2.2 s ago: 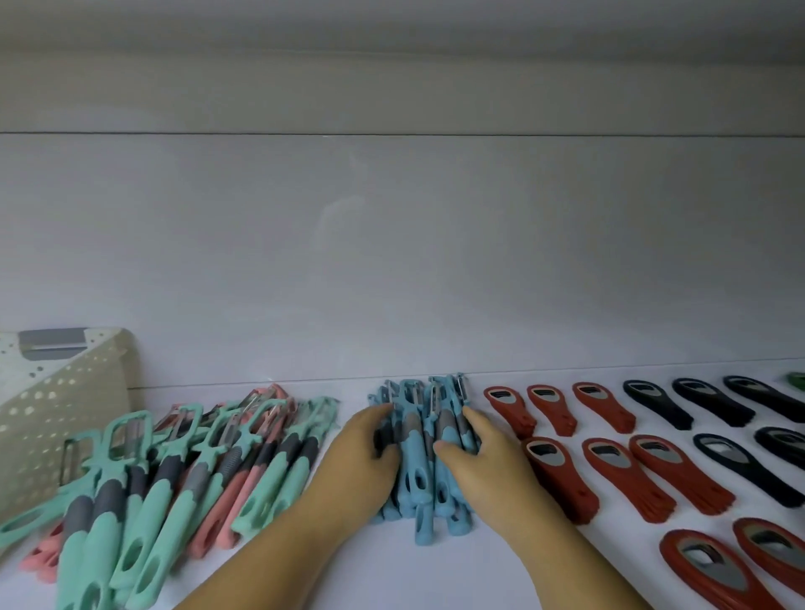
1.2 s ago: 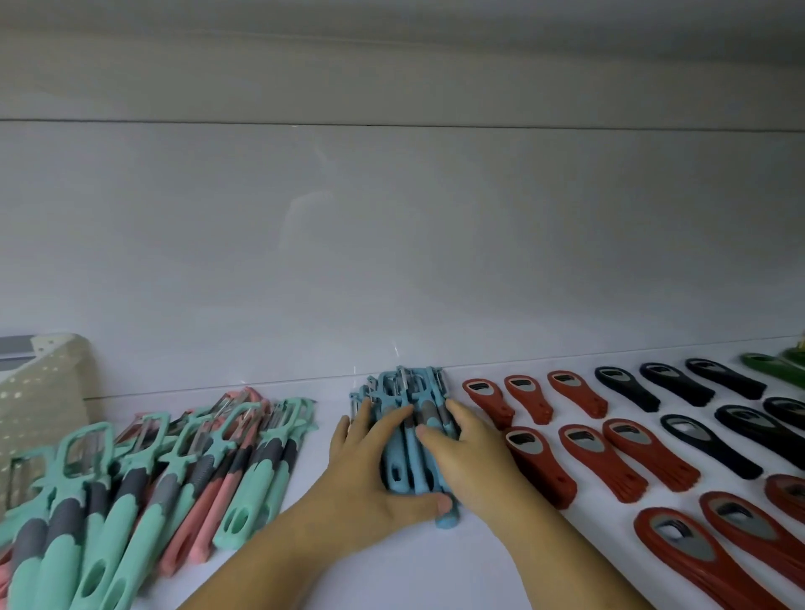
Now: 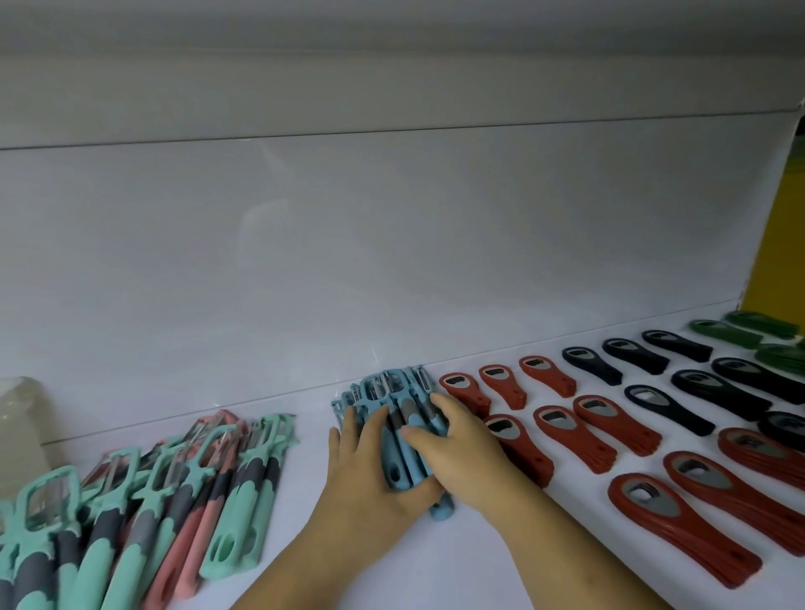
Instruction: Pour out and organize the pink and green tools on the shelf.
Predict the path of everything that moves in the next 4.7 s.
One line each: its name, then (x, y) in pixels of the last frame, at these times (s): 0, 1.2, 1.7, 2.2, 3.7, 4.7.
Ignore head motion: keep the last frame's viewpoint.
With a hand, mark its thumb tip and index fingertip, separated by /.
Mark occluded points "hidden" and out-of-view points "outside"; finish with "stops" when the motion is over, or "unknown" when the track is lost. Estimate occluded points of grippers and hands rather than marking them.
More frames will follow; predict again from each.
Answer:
bunch of mint green peelers: (126, 522) (29, 594) (103, 572) (121, 523) (59, 458) (86, 517)
left hand: (441, 477)/(392, 389) (164, 559)/(90, 489) (227, 562)/(151, 457) (179, 535)/(126, 460) (140, 480)/(123, 397) (223, 515)/(209, 440)
right hand: (400, 424)/(413, 388) (208, 536)/(218, 495) (223, 546)/(228, 476) (178, 573)/(177, 502) (220, 558)/(202, 494) (239, 544)/(260, 485)

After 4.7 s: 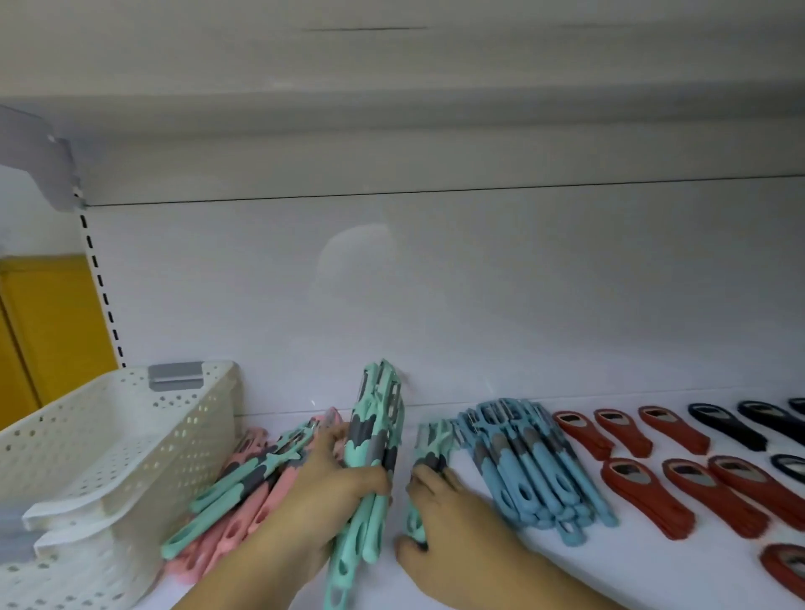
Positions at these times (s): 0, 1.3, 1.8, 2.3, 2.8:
bunch of mint green peelers: (367, 463) (405, 479) (410, 478) (407, 481) (411, 468)
left hand: (394, 495)/(377, 432) (283, 439)/(277, 425) (246, 449)/(249, 447) (421, 447)/(428, 460) (426, 479)/(426, 476)
right hand: (395, 524)/(402, 481) (402, 471)/(411, 428) (400, 474)/(408, 433) (418, 440)/(423, 415) (415, 449)/(429, 429)

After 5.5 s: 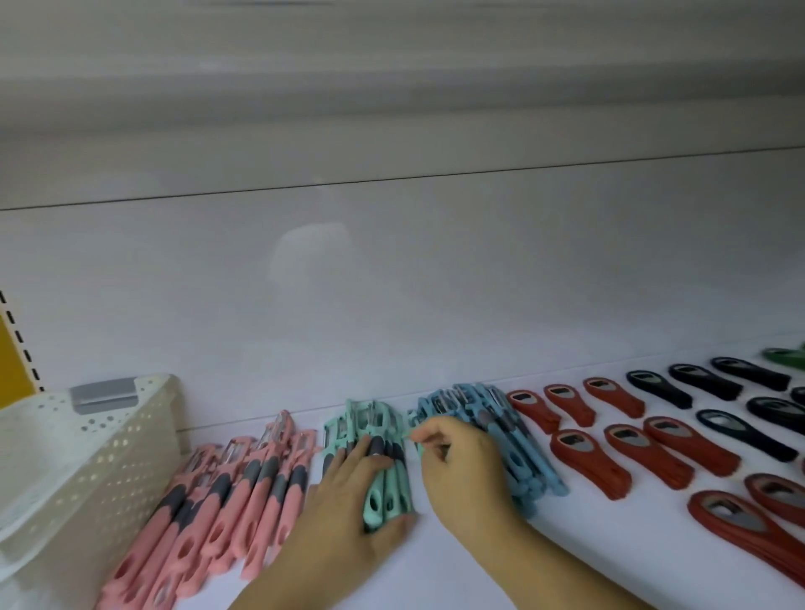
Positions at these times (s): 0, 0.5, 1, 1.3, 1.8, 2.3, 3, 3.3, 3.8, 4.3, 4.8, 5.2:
bunch of mint green peelers: (371, 465) (368, 459) (361, 463) (354, 473) (354, 473) (354, 473) (354, 473) (354, 473) (354, 473) (358, 464) (337, 478) (364, 473)
bunch of pink peelers: (224, 509) (224, 509) (224, 509) (226, 498) (235, 495) (246, 488) (238, 482) (238, 486) (231, 485) (229, 488) (234, 491) (223, 499)
left hand: (419, 522)/(404, 456) (412, 532)/(353, 413) (397, 521)/(375, 428) (313, 484)/(289, 449) (248, 551)/(228, 466) (256, 560)/(237, 455) (251, 534)/(259, 470) (251, 546)/(238, 472) (254, 563)/(249, 475) (256, 549)/(276, 477) (268, 537)/(266, 472) (355, 449)/(353, 420)
right hand: (432, 446)/(404, 441) (409, 448)/(375, 439) (357, 471)/(351, 433) (359, 479)/(351, 450) (224, 504)/(238, 479) (243, 497)/(263, 449) (236, 492)/(240, 445) (229, 516)/(226, 443) (229, 496)/(241, 446) (289, 488)/(298, 474) (303, 436)/(317, 431) (353, 429)/(360, 421)

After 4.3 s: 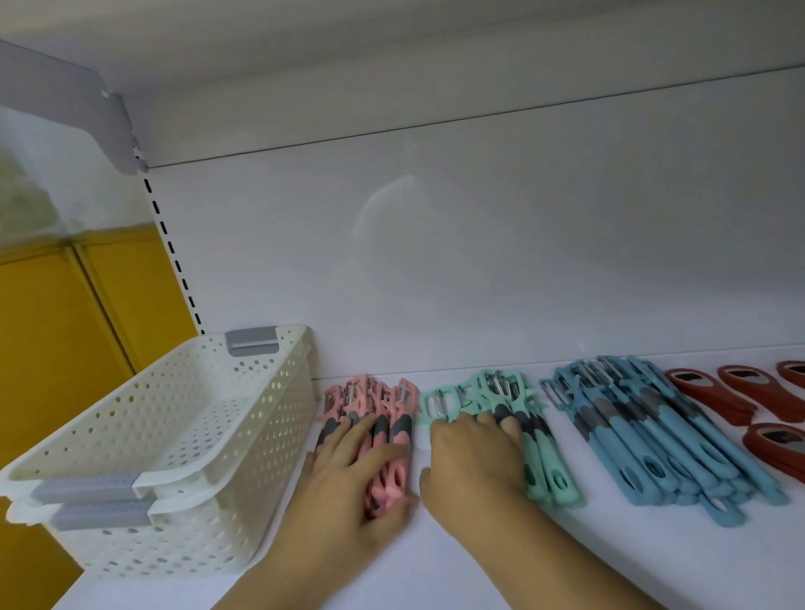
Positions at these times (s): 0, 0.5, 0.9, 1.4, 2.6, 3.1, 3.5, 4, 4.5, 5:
bunch of mint green peelers: (506, 434) (492, 448) (516, 445) (515, 446) (513, 432) (505, 442) (509, 437) (509, 439) (504, 440) (499, 442)
left hand: (411, 507)/(418, 436) (422, 497)/(409, 430) (507, 419)/(497, 387) (501, 421)/(496, 384) (581, 506)/(521, 391) (475, 442)/(473, 388) (509, 413)/(496, 382) (489, 432)/(522, 396) (514, 427)/(500, 386) (491, 433)/(489, 412)
right hand: (429, 448)/(434, 435) (451, 398)/(460, 395) (499, 397)/(502, 388) (505, 408)/(512, 378) (506, 418)/(507, 379) (502, 422)/(498, 372) (489, 393)/(491, 338) (509, 416)/(516, 372) (502, 413)/(508, 399) (502, 411)/(513, 393)

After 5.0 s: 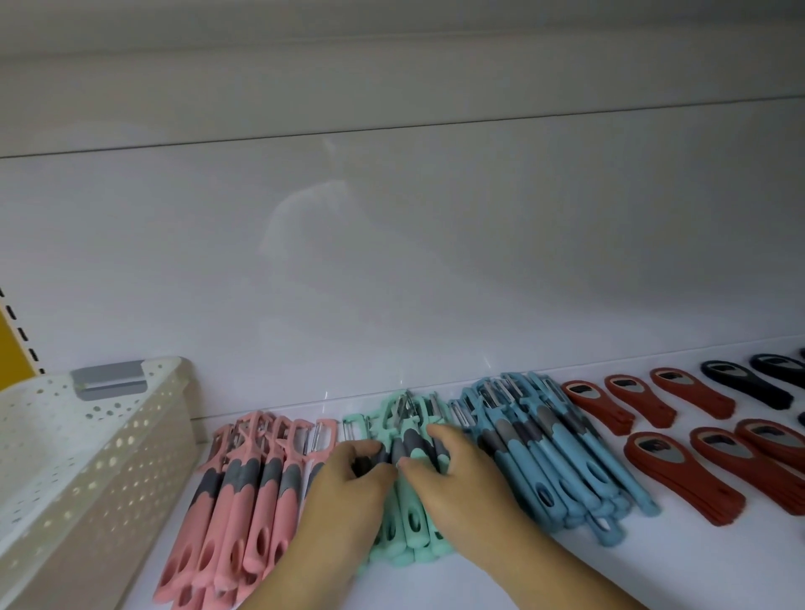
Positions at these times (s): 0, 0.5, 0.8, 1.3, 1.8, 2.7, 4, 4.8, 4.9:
bunch of pink peelers: (243, 506) (243, 506) (243, 506) (243, 506) (256, 487) (244, 490) (242, 507) stops
left hand: (391, 469)/(390, 445) (384, 472)/(391, 429) (399, 460)/(395, 423) (364, 421)/(363, 382) (248, 511)/(250, 477) (249, 529)/(240, 455) (368, 490)/(398, 451) (399, 468)/(394, 417) (395, 467)/(393, 416)
right hand: (402, 445)/(417, 421) (392, 446)/(420, 402) (396, 447)/(413, 414) (386, 430)/(406, 366) (234, 486)/(269, 472) (214, 493)/(266, 427) (404, 503)/(409, 453) (414, 470)/(435, 432) (419, 462)/(439, 418)

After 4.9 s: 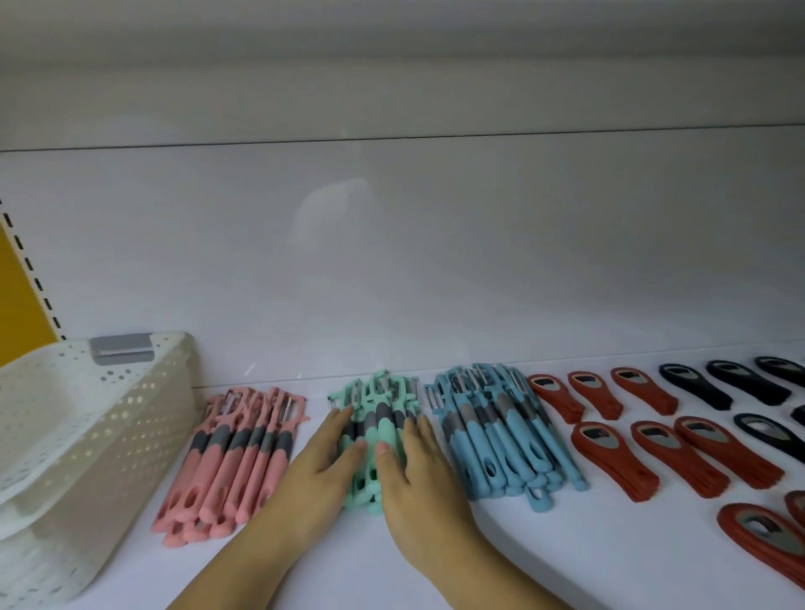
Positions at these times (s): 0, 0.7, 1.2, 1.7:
left hand: (362, 436)/(364, 393) (592, 539)/(546, 416) (561, 499)/(533, 416) (557, 484)/(525, 410)
right hand: (383, 433)/(406, 399) (562, 442)/(547, 409) (537, 476)/(540, 415) (542, 469)/(548, 411)

